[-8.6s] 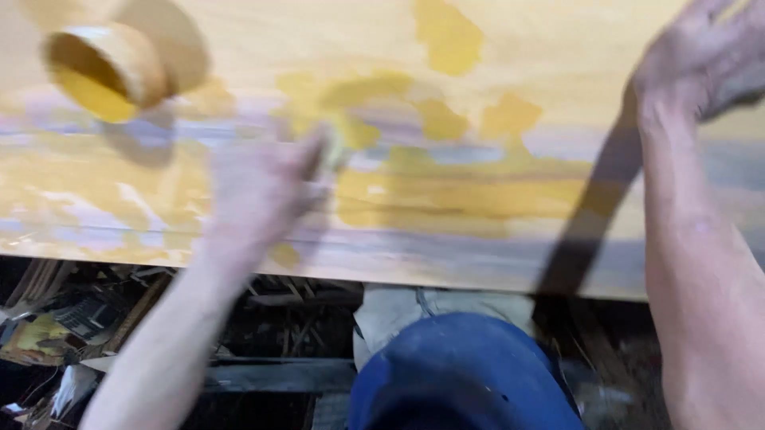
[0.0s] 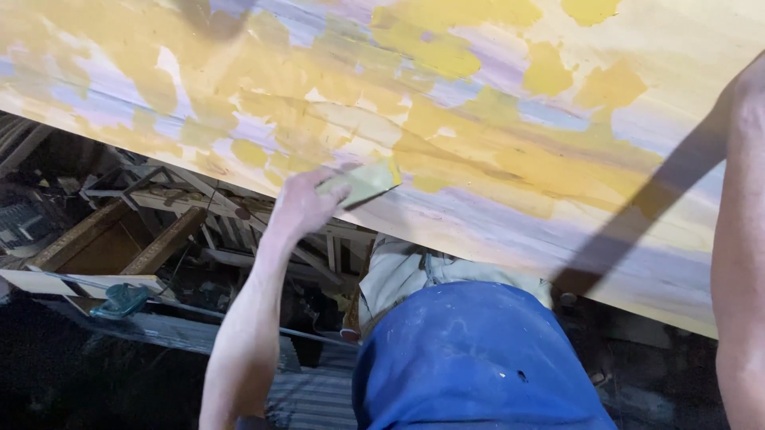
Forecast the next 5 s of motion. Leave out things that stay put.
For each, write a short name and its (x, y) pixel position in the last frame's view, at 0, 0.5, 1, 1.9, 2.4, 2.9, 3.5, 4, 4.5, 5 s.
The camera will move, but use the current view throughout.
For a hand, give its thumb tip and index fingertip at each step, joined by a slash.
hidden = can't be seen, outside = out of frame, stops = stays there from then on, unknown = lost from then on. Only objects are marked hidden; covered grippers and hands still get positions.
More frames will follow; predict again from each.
pale yellow putty scraper: (362, 183) (322, 183) (201, 151) outside (233, 20) (387, 238) (405, 216) (415, 220) (401, 217) (421, 234)
left hand: (356, 194)/(354, 183) (314, 194)/(311, 193) (176, 184)/(181, 170) outside (216, 53)/(238, 31) (373, 245)/(375, 236) (389, 218)/(377, 202) (391, 233)/(407, 213) (379, 225)/(385, 216) (414, 235)/(399, 234)

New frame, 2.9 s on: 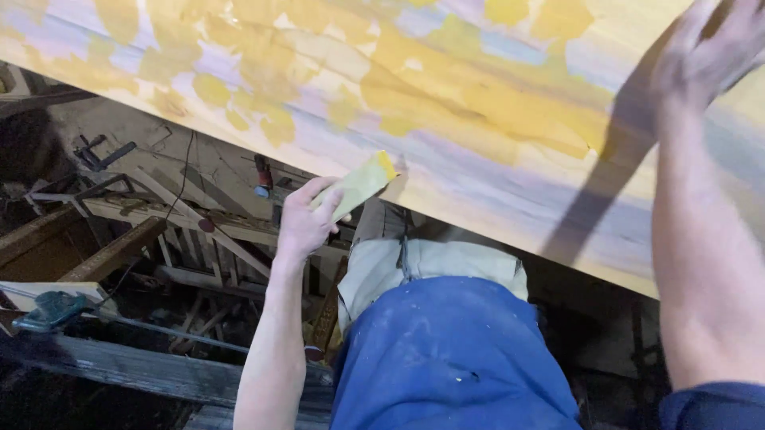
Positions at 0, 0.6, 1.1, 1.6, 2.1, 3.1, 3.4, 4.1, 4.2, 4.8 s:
pale yellow putty scraper: (357, 186) (377, 167) (387, 174) (373, 167) (394, 181) (380, 186) (392, 193) (359, 207) (351, 208) (329, 204)
left hand: (342, 191)/(344, 185) (360, 167)/(348, 150) (362, 187)/(380, 164) (349, 173)/(356, 164) (386, 181)/(371, 178) (392, 192)/(363, 180) (401, 210)/(378, 183) (370, 225)/(348, 193) (359, 222)/(337, 191) (331, 224)/(327, 192)
right hand: (714, 1)/outside (636, 102)/(709, 79) (657, 109)/(702, 97) (625, 245)/(660, 258) (573, 218)/(649, 254) (578, 219)/(653, 254) (578, 217)/(653, 255) (578, 220)/(649, 258) (575, 218)/(651, 257) (583, 217)/(647, 257)

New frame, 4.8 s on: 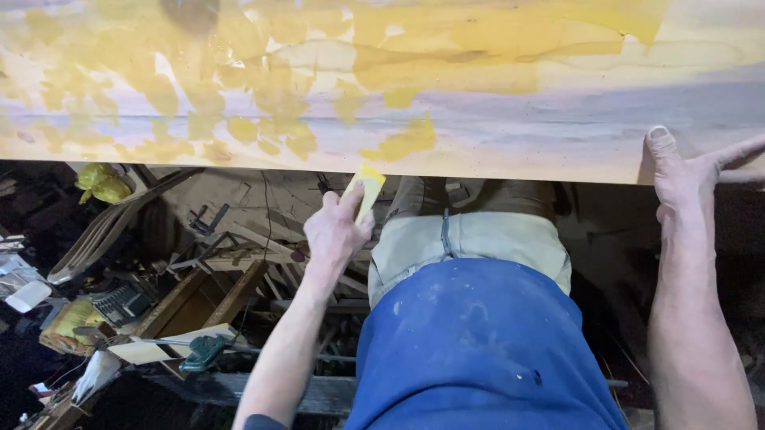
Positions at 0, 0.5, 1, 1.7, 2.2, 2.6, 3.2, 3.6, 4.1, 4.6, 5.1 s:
pale yellow putty scraper: (365, 195) (358, 192) (355, 167) (342, 186) (344, 203) (338, 199) (327, 171) (474, 186) (381, 158) (379, 169) (379, 165)
left hand: (371, 213)/(359, 185) (360, 207)/(355, 183) (356, 182)/(348, 168) (347, 202)/(333, 174) (334, 197)/(332, 214) (325, 195)/(329, 180) (329, 182)/(325, 166) (463, 210)/(466, 172) (387, 176)/(369, 142) (374, 166)/(381, 174) (367, 167)/(368, 143)
right hand: (655, 125)/(763, 144) (661, 125)/(763, 149) (672, 127)/(759, 160) (673, 132)/(688, 161) (672, 132)/(693, 158) (669, 129)/(709, 144) (664, 128)/(737, 147) (663, 126)/(738, 144) (657, 124)/(751, 153) (657, 125)/(751, 155) (657, 127)/(743, 154)

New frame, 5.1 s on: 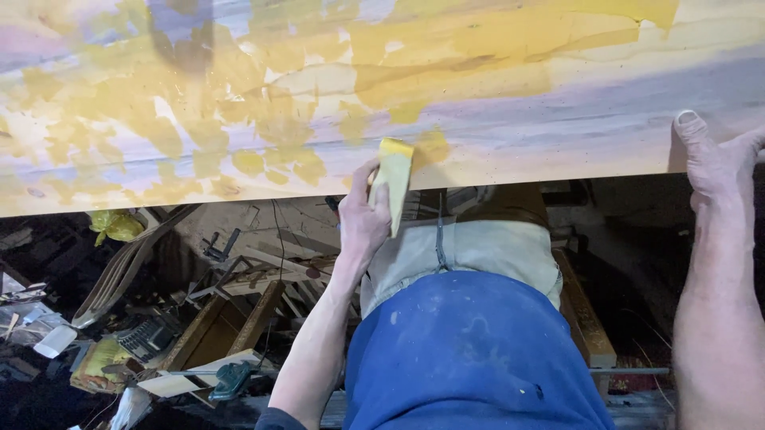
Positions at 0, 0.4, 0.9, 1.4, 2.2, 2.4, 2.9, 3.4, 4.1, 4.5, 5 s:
pale yellow putty scraper: (392, 183) (373, 183) (370, 184) (345, 205) (372, 180) (366, 184) (352, 186) (372, 196) (396, 203) (390, 210) (400, 188)
left hand: (380, 186)/(379, 162) (361, 189)/(356, 165) (361, 192)/(356, 175) (339, 211)/(328, 192) (390, 206)/(375, 183) (380, 208)/(366, 179) (363, 205)/(355, 182) (381, 216)/(372, 190) (410, 218)/(400, 197) (396, 228)/(394, 205) (386, 201)/(404, 191)
right hand: (682, 107)/outside (680, 107)/(764, 123) (682, 108)/outside (676, 107)/outside (685, 110)/outside (678, 109)/(754, 125) (681, 108)/(753, 114) (679, 109)/(761, 118) (668, 105)/outside (676, 106)/outside (670, 105)/outside

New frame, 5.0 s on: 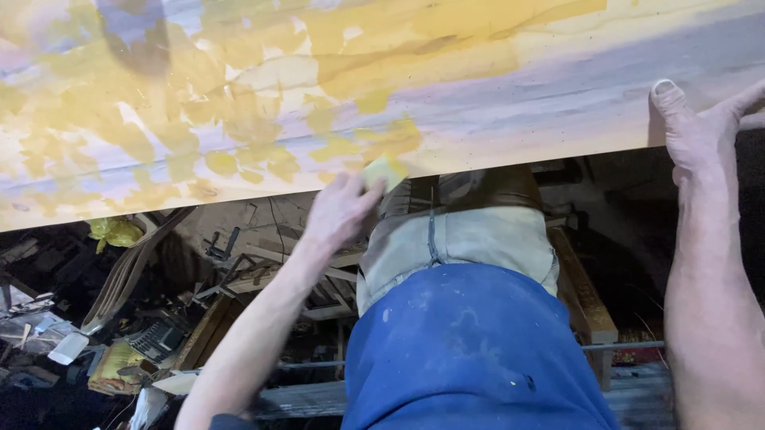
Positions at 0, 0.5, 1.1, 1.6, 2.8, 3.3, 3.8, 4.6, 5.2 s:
pale yellow putty scraper: (378, 179) (332, 170) (402, 192) (399, 179) (377, 193) (354, 202) (387, 213) (401, 180) (347, 182)
left hand: (364, 194)/(381, 182) (328, 195)/(331, 179) (386, 208)/(390, 176) (404, 192)/(396, 174) (377, 214)/(366, 182) (353, 219)/(342, 189) (381, 214)/(379, 227) (406, 201)/(399, 189) (351, 186)/(356, 180)
right hand: (653, 73)/outside (653, 72)/outside (655, 76)/outside (648, 74)/outside (647, 90)/outside (650, 86)/outside (657, 77)/outside (655, 66)/outside (657, 12)/outside

